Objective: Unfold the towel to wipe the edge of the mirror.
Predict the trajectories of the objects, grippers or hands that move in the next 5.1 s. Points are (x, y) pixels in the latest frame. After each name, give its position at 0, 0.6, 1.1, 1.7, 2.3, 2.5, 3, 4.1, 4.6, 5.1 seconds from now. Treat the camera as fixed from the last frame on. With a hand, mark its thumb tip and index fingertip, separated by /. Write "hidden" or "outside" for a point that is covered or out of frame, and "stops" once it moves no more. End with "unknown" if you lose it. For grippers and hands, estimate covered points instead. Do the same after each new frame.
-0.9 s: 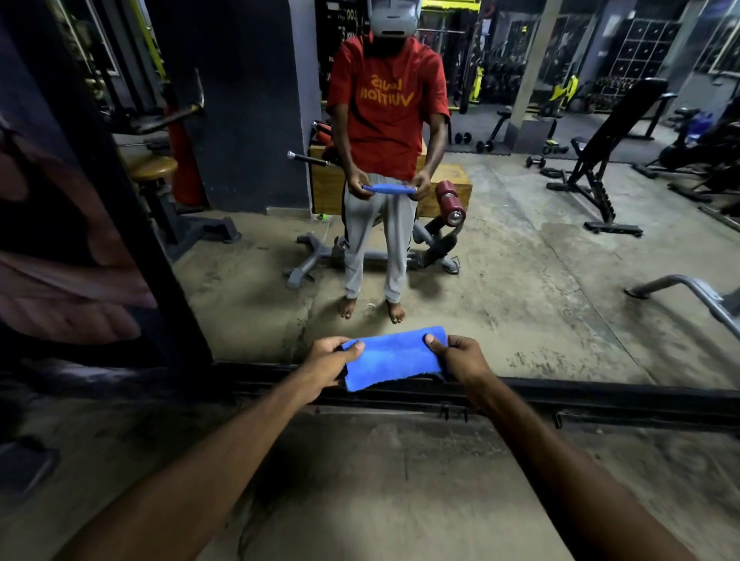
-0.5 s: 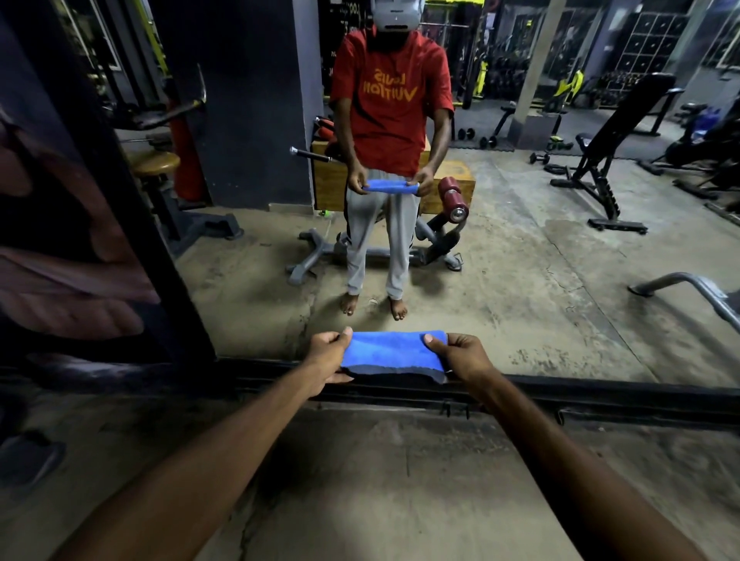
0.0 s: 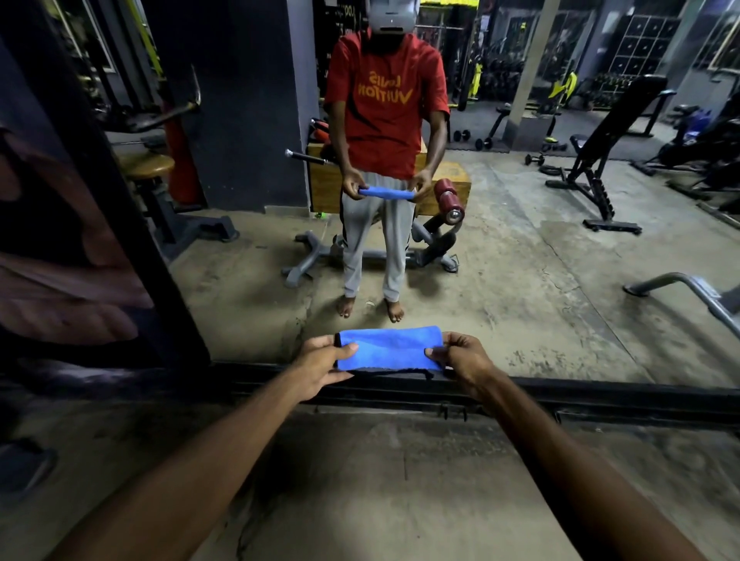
blue towel: (391, 349) (411, 360) (401, 357) (397, 353) (396, 342) (396, 341) (391, 340) (396, 342) (438, 343) (500, 377)
left hand: (356, 349)/(354, 345) (396, 362)/(393, 353) (389, 335)/(386, 336) (386, 352)/(382, 327) (385, 322)/(389, 326) (393, 338)/(392, 334) (384, 328)/(382, 330) (389, 340)/(389, 340) (394, 355)/(401, 352) (437, 390)/(442, 387)
right hand: (424, 355)/(425, 348) (413, 337)/(411, 337) (409, 346)/(406, 341) (414, 343)/(418, 330) (399, 346)/(404, 327) (404, 341)/(413, 327) (389, 352)/(392, 335) (385, 360)/(398, 330) (438, 352)/(438, 327) (503, 382)/(499, 362)

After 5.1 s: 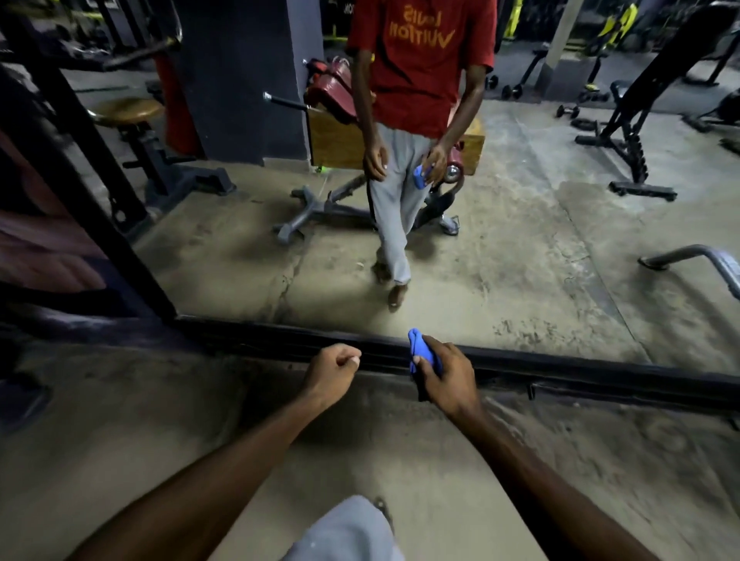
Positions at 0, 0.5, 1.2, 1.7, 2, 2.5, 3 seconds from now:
blue towel: (420, 353) (515, 367) (594, 522) outside outside outside outside
left hand: (353, 362)/(359, 359) (454, 377)/(458, 375) outside outside unknown
right hand: (421, 358)/(423, 337) (514, 371)/(508, 354) (609, 535)/(585, 521) outside outside outside outside

